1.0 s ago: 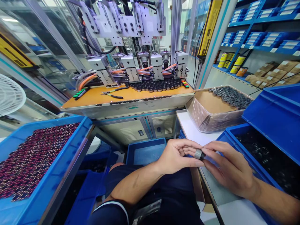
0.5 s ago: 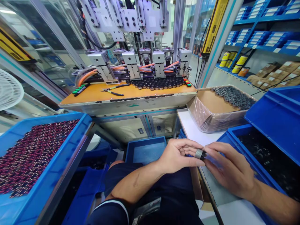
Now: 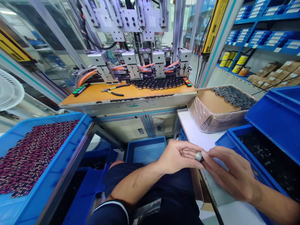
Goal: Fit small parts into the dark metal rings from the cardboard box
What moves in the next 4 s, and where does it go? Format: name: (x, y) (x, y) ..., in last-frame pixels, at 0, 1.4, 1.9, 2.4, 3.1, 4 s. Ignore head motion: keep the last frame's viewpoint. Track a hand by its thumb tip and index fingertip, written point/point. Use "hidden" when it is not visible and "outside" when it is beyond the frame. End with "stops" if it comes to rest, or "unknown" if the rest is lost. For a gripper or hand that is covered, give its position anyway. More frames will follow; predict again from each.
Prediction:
dark metal ring: (199, 157) hidden (177, 142) (190, 145) (198, 150) (207, 154)
small black plastic insert: hidden hidden hidden (213, 144) (203, 150) (208, 151)

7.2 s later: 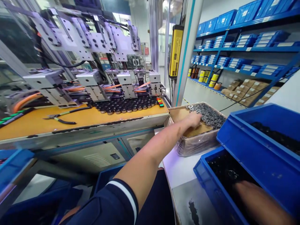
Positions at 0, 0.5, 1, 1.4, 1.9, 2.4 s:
dark metal ring: hidden (182, 136) (125, 205) outside outside outside
small black plastic insert: hidden hidden (176, 188) outside outside outside
left hand: (202, 124)/(200, 120) (190, 142)/(191, 132) outside/(135, 198) outside/(159, 218) outside/(161, 218) outside/(161, 221)

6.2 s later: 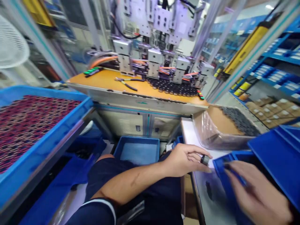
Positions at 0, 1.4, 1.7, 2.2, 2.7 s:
dark metal ring: (205, 160) (221, 175) (224, 181) (222, 175) (226, 178)
small black plastic insert: (227, 166) (226, 177) (226, 176) (225, 174) hidden
left hand: (217, 178)/(212, 158) (234, 199)/(220, 171) (230, 195)/(228, 178) (233, 193)/(222, 168) (228, 188)/(231, 172)
right hand: (228, 176)/(226, 169) (221, 184)/(229, 177) (229, 184)/(232, 180) (225, 182)/(228, 177) (229, 183)/(230, 177)

